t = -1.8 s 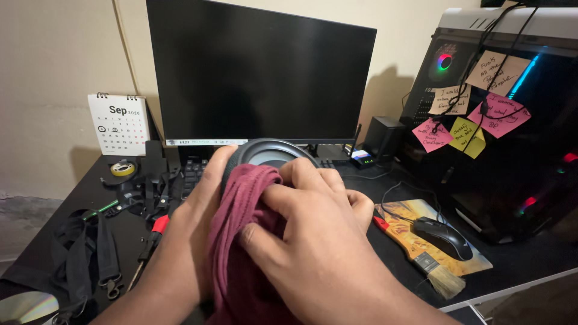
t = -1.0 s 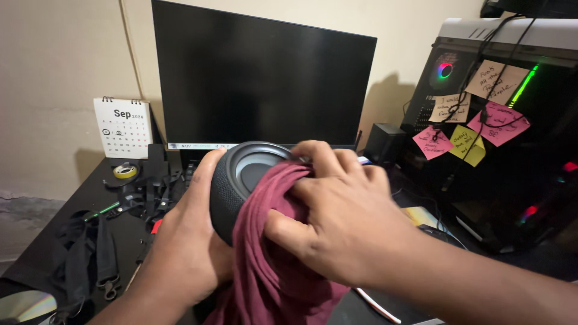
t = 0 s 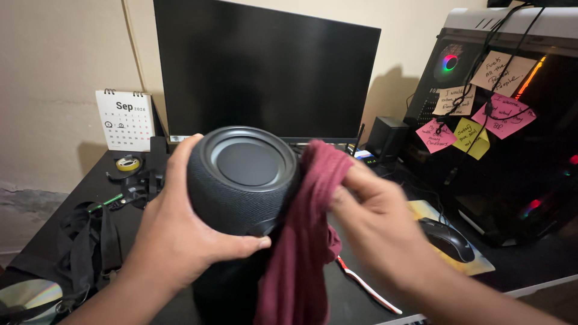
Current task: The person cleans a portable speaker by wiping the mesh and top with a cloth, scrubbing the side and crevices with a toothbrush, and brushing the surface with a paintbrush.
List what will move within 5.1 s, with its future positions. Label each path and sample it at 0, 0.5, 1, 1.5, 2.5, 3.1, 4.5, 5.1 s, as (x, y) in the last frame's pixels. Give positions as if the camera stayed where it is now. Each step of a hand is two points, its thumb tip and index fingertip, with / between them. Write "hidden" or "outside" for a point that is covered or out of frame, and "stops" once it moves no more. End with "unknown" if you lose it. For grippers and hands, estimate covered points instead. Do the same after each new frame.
dark cylindrical Awei speaker: (242, 212) (251, 227) (231, 222) (201, 195) (244, 225) (245, 215) (256, 203) (250, 213)
maroon cloth: (303, 235) (308, 233) (279, 262) (303, 273) (327, 232) (311, 209) (318, 180) (286, 192)
left hand: (260, 241)/(192, 133) (271, 271)/(208, 144) (253, 242)/(179, 135) (177, 160)/(110, 142) (156, 223)/(206, 245) (188, 251)/(257, 248) (210, 136)/(226, 129) (208, 147)/(226, 138)
right hand: (325, 184)/(300, 172) (273, 132)/(248, 152) (276, 182)/(232, 194) (304, 200)/(280, 213) (328, 235)/(320, 156) (288, 198)/(266, 126) (310, 108)/(295, 126) (232, 157)/(272, 170)

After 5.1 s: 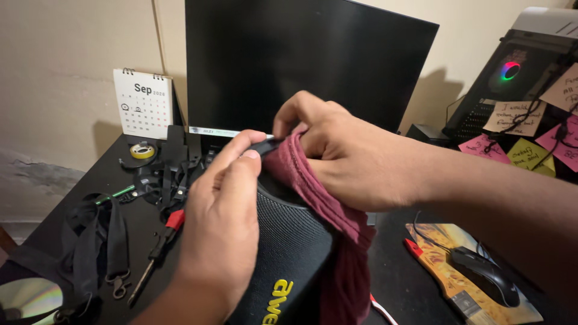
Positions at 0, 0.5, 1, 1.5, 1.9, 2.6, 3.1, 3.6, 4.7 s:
dark cylindrical Awei speaker: (289, 244) (282, 239) (298, 229) (296, 230) (298, 230) (286, 231) (272, 246) (293, 227) (298, 228)
maroon cloth: (339, 226) (325, 225) (355, 211) (364, 191) (377, 243) (353, 251) (307, 245) (350, 242) (326, 289)
right hand: (278, 174)/(320, 191) (325, 227)/(323, 228) (328, 180)/(325, 169) (366, 121)/(344, 118) (360, 166)/(344, 173) (323, 185)/(295, 202) (288, 221)/(294, 197) (353, 157)/(338, 148) (342, 167)/(292, 196)

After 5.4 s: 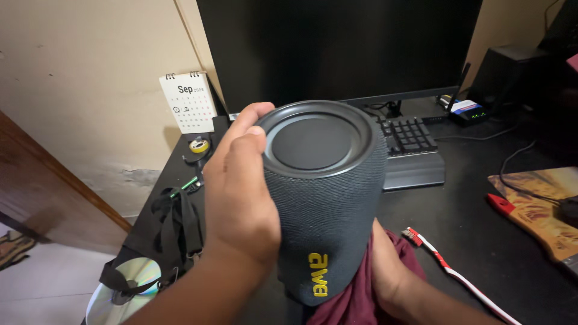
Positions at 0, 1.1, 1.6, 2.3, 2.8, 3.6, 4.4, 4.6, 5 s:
dark cylindrical Awei speaker: (323, 203) (306, 198) (312, 194) (298, 198) (299, 205) (291, 214) (292, 209) (286, 203) (289, 193)
maroon cloth: (357, 293) (409, 262) (363, 253) (365, 260) (359, 295) (343, 296) (355, 318) outside (391, 315)
left hand: (252, 138)/(271, 123) (281, 115)/(284, 124) (344, 98)/(316, 127) (343, 98)/(305, 117) (336, 92)/(298, 112) (326, 97)/(283, 125) (334, 85)/(278, 142) (331, 85)/(284, 123) (340, 89)/(302, 114)
right hand: (367, 204)/(330, 219) (381, 271)/(394, 205) (347, 284)/(364, 215) (352, 298)/(349, 211) (402, 185)/(347, 174) (365, 188)/(354, 202) (361, 177)/(346, 196) (334, 221)/(326, 232) (373, 176)/(371, 189)

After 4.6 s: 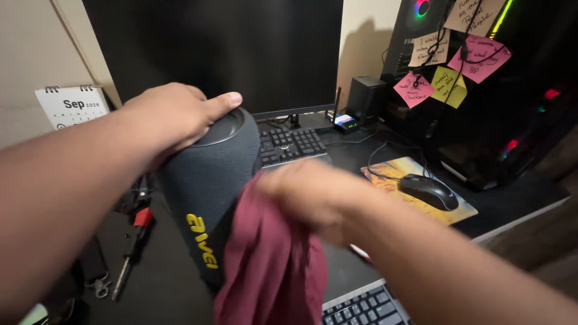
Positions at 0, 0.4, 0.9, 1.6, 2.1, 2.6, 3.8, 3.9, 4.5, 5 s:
dark cylindrical Awei speaker: (210, 194) (211, 184) (232, 197) (228, 199) (223, 198) (223, 197) (218, 194) (222, 194) (223, 194) (223, 199)
maroon cloth: (269, 257) (306, 242) (340, 271) (340, 271) (340, 271) (340, 271) (340, 271) (340, 271) (340, 271) (324, 273)
red and white toothbrush: (360, 252) (360, 252) (360, 252) (332, 192) (281, 203) (281, 193) (272, 212) (271, 233) (277, 255) (321, 258)
left hand: (234, 97)/(201, 130) (240, 99)/(215, 122) (247, 100)/(221, 126) (240, 103)/(213, 133) (239, 100)/(212, 130) (239, 100)/(215, 129) (242, 101)/(218, 132) (240, 101)/(217, 131) (239, 100)/(214, 131) (240, 105)/(217, 123)
right hand: (247, 190)/(243, 202) (270, 156)/(270, 166) (317, 220)/(318, 225) (336, 202)/(339, 207) (276, 217)/(278, 225) (275, 201)/(278, 215) (272, 238)/(277, 242) (264, 251)/(273, 254) (275, 268)/(285, 265) (331, 269)/(335, 265)

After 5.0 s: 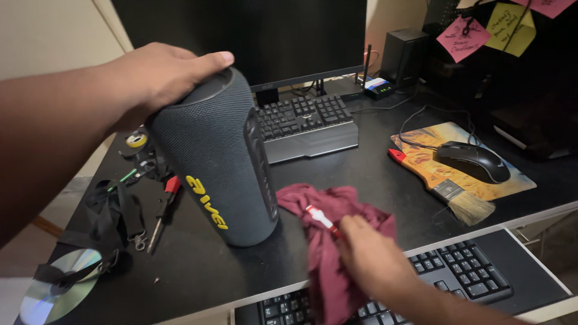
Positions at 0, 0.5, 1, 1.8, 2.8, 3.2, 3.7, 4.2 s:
maroon cloth: (332, 244) (394, 218) (406, 204) stops
red and white toothbrush: (332, 228) (374, 153) (261, 207) (275, 246) (259, 257) (284, 251) (276, 255) (255, 265)
left hand: (224, 60)/(211, 85) (227, 64)/(221, 82) (231, 67)/(226, 87) (232, 66)/(228, 88) (224, 63)/(220, 90) (224, 61)/(215, 89) stops
right hand: (342, 240)/(347, 236) (376, 164)/(384, 163) (255, 225)/(258, 228) (265, 252)/(273, 257) (251, 255)/(256, 266) (286, 260)/(288, 269) (279, 268)/(280, 278) (256, 263)/(251, 280)

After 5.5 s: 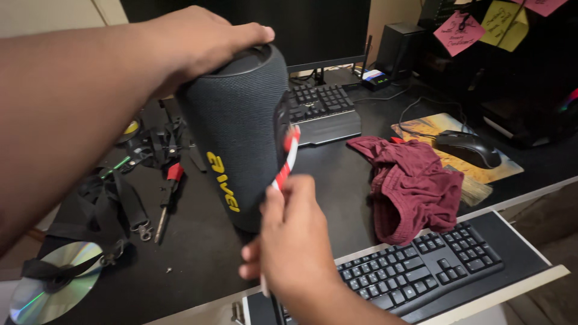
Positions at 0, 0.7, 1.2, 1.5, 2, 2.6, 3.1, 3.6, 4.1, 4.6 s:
red and white toothbrush: (280, 181) (290, 168) (296, 159) (304, 106) (319, 134) (306, 159) (309, 196) (305, 135) (303, 146) (310, 173)
left hand: (265, 35)/(244, 61) (264, 32)/(249, 60) (267, 33)/(250, 63) (267, 34)/(252, 63) (266, 36)/(255, 57) (262, 42)/(252, 64) (257, 31)/(239, 67) (234, 29)/(216, 76) (227, 31)/(204, 71) (211, 21)/(198, 58)
right hand: (267, 186)/(272, 197) (278, 174)/(283, 186) (282, 165)/(287, 179) (300, 126)/(299, 139) (312, 141)/(314, 152) (305, 168)/(309, 182) (309, 199)/(313, 208) (308, 147)/(305, 154) (304, 149)/(305, 163) (308, 178)/(311, 185)

